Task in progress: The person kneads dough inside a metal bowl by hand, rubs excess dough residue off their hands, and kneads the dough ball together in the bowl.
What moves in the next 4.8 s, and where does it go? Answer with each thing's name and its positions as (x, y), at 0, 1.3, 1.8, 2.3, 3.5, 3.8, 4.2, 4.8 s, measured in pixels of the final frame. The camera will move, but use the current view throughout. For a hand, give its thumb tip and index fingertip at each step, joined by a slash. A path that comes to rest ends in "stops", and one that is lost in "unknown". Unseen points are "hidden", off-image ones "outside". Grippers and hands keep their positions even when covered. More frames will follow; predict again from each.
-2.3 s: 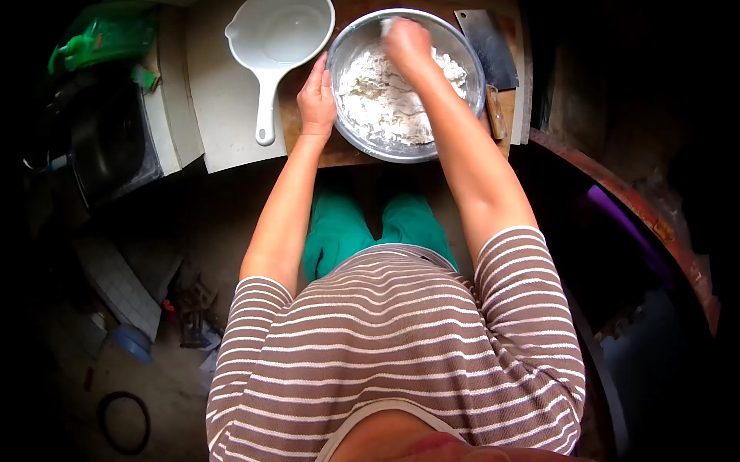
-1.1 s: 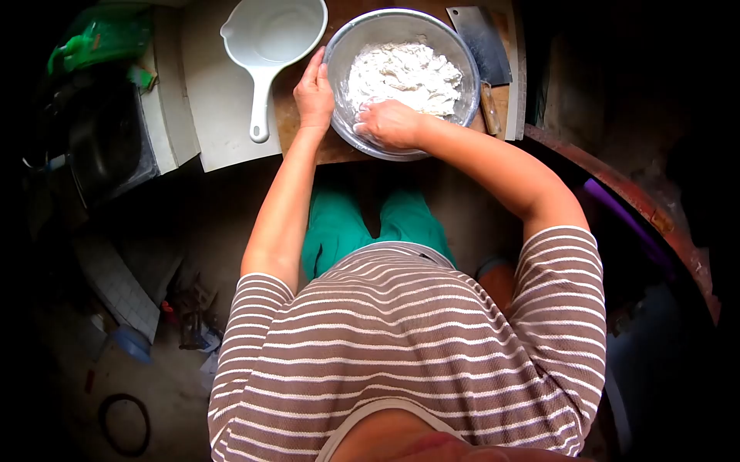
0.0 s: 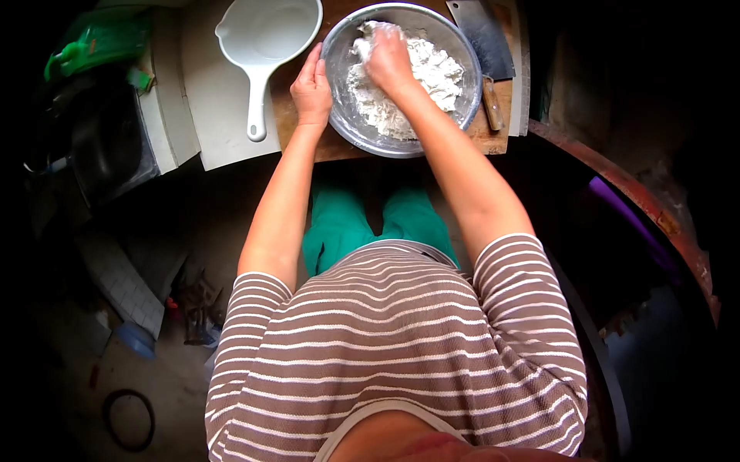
round metal mixing bowl: (400, 81) (400, 79) (401, 80) (401, 78) (414, 88) (404, 83) (400, 79) (403, 77)
white floury dough: (405, 84) (396, 82) (398, 87) (394, 85) (401, 87) (389, 87) (390, 89) (391, 83)
left hand: (322, 60)/(320, 46) (321, 63)/(318, 49) (321, 62)/(317, 47) (321, 63)/(317, 49) (348, 93)/(330, 76) (331, 71)/(322, 59) (329, 64)/(320, 53) (331, 62)/(321, 50)
right hand: (362, 42)/(370, 29) (417, 99)/(402, 60) (378, 82)/(359, 65) (425, 111)/(396, 96) (393, 85)/(406, 37) (380, 82)/(373, 52) (422, 124)/(408, 95) (379, 77)/(369, 56)

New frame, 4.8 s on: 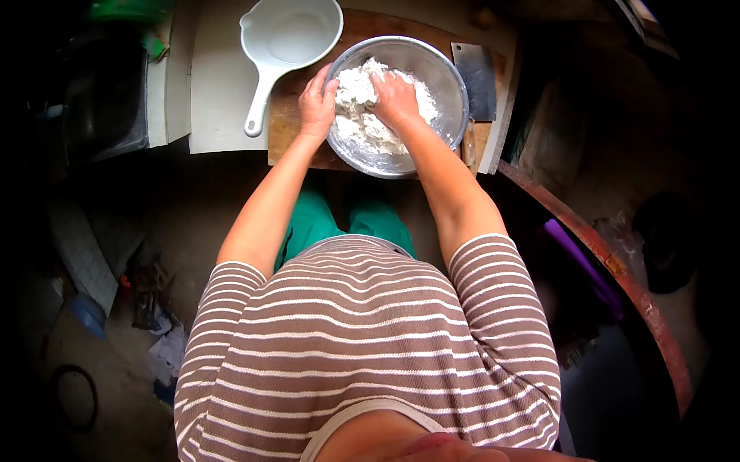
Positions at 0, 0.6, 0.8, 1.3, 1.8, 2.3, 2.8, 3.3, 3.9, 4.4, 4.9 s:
round metal mixing bowl: (395, 106) (399, 118) (401, 119) (396, 116) (392, 115) (392, 114) (392, 115) (392, 115) (414, 128) (402, 111) (398, 107)
white floury dough: (383, 109) (386, 115) (387, 117) (381, 112) (374, 117) (378, 117) (373, 117) (375, 120) (404, 129) (393, 114) (395, 111)
white plastic water ladle: (290, 42) (290, 42) (290, 42) (290, 42) (290, 42) (290, 42) (290, 42) (289, 41) (282, 73) (293, 82) (297, 76)
left hand: (336, 79)/(330, 65) (337, 88)/(335, 76) (341, 86)/(339, 74) (333, 91)/(324, 74) (325, 95)/(322, 85) (328, 89)/(325, 78) (310, 121)/(303, 96) (276, 95)/(262, 83) (271, 137)/(266, 129) (280, 157)/(273, 145) (281, 154)/(270, 142)
right hand: (373, 101)/(369, 80) (407, 142)/(398, 129) (385, 132)/(381, 122) (391, 110)/(390, 100) (354, 101)/(353, 79) (389, 137)/(377, 125) (378, 129)/(373, 94) (376, 119)/(362, 98) (400, 121)/(391, 94) (402, 132)/(397, 113) (385, 132)/(376, 124)

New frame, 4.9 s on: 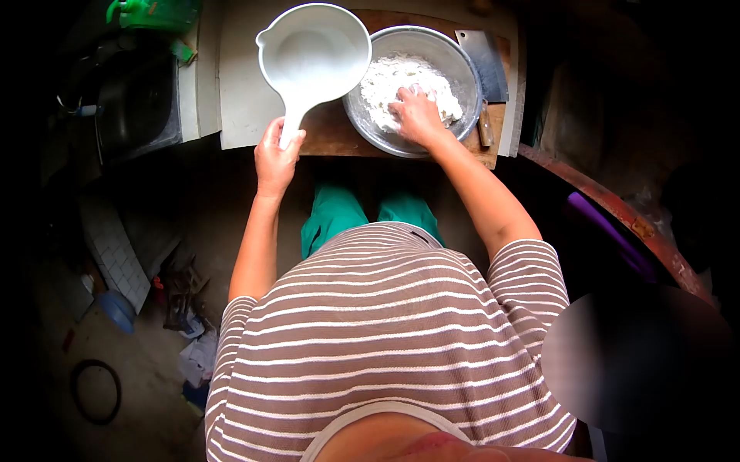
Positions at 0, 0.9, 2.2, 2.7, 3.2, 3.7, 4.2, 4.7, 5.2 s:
white plastic water ladle: (313, 64) (329, 60) (307, 42) stops
left hand: (303, 132)/(294, 123) (309, 125)/(295, 111) (304, 88)/(299, 85) (357, 81)/(349, 55) stops
right hand: (401, 113)/(392, 106) (391, 94)/(395, 85) (396, 95)/(398, 85) (374, 117)/(364, 113) (415, 55)/(415, 45) (384, 78)/(378, 70) (380, 70)/(375, 63) (387, 80)/(374, 70) (373, 79)/(368, 69)

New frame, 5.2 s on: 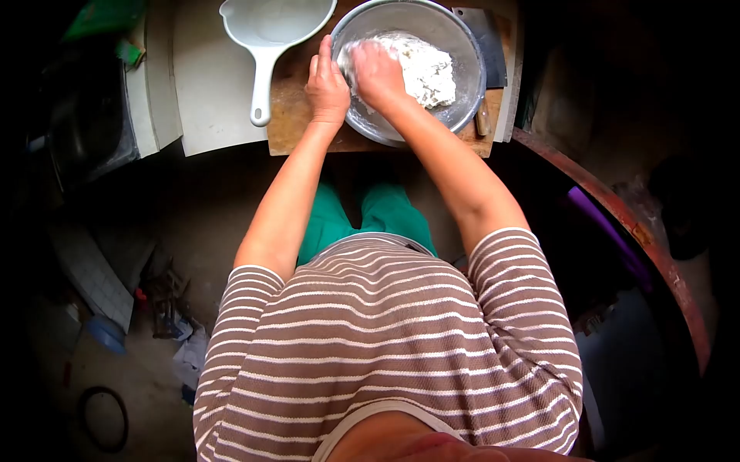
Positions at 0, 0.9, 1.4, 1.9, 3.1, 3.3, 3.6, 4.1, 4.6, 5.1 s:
white floury dough: (405, 70) (410, 74) (409, 80) (409, 90) (402, 73) (398, 78) (401, 77) (410, 80) (414, 73) (415, 74)
left hand: (336, 63)/(329, 35) (335, 59)/(331, 31) (335, 61)/(335, 34) (337, 61)/(335, 34) (350, 92)/(315, 67) (349, 113)/(321, 80) (336, 72)/(311, 44) (333, 80)/(320, 60) (335, 70)/(321, 50) (337, 69)/(326, 47)
right hand: (360, 64)/(354, 52) (354, 71)/(360, 56) (391, 38)/(392, 34) (376, 74)/(383, 58) (417, 101)/(436, 59) (415, 115)/(428, 79) (430, 100)/(430, 73) (402, 112)/(394, 107) (387, 83)/(387, 78) (375, 88)/(378, 86)

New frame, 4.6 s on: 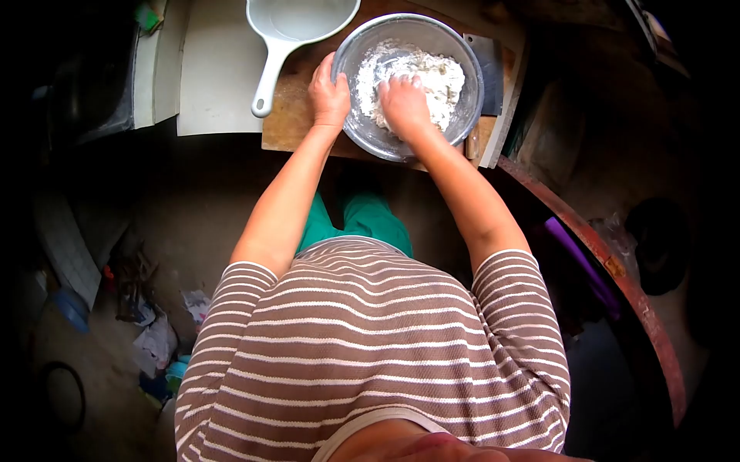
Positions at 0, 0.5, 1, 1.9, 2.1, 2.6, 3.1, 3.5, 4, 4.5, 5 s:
round metal mixing bowl: (407, 87) (408, 90) (410, 89) (409, 89) (407, 88) (408, 101) (403, 89) (400, 89) (398, 93) (400, 102) (402, 102)
white floury dough: (416, 90) (415, 91) (415, 91) (416, 96) (416, 93) (422, 104) (411, 89) (411, 89) (411, 89) (411, 89) (402, 91)
left hand: (342, 74)/(333, 52) (344, 73)/(338, 50) (345, 62)/(340, 46) (344, 73)/(338, 50) (345, 83)/(335, 61) (344, 85)/(340, 52) (336, 91)/(321, 57) (338, 77)/(331, 57) (330, 80)/(325, 59) (330, 58)/(336, 38) (334, 82)/(332, 62)
right hand: (388, 96)/(390, 91) (376, 98)/(379, 97) (352, 88)/(353, 82) (362, 110)/(360, 95) (364, 83)/(371, 67) (373, 143)/(378, 119) (366, 142)/(370, 126) (353, 134)/(348, 112) (341, 88)/(332, 79) (376, 172)/(372, 149) (389, 93)/(401, 72)

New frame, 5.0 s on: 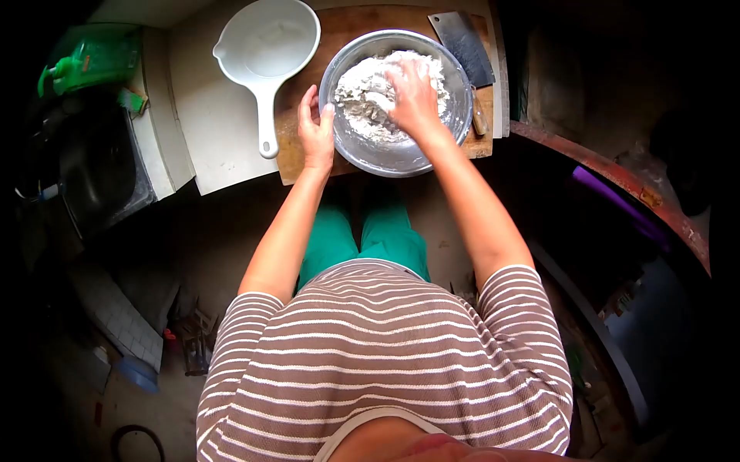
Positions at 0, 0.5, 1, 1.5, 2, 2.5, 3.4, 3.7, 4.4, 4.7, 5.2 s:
round metal mixing bowl: (395, 103) (397, 91) (400, 87) (400, 87) (401, 85) (398, 75) (400, 85) (400, 81) (406, 83) stops
white floury dough: (390, 92) (388, 100) (396, 97) (391, 87) (398, 94) (394, 85) (395, 91) (393, 88) (396, 92) (406, 94) (405, 91)
left hand: (326, 105)/(317, 87) (329, 86)/(319, 73) (344, 123)/(336, 95) (336, 118)/(316, 97) (342, 115)/(343, 106) (344, 116)/(340, 104) (343, 113)/(342, 104) (345, 114)/(340, 103) (344, 113)/(340, 104) (344, 114)/(341, 103) (348, 122)/(333, 112)
right hand: (380, 98)/(383, 75) (392, 104)/(409, 77) (366, 103)/(369, 70) (370, 64)/(378, 38) (384, 106)/(388, 88) (377, 84)/(369, 71) (371, 109)/(375, 96) (369, 89)/(373, 77) (381, 73)/(379, 63) (402, 125)/(392, 118) (384, 102)/(370, 85)

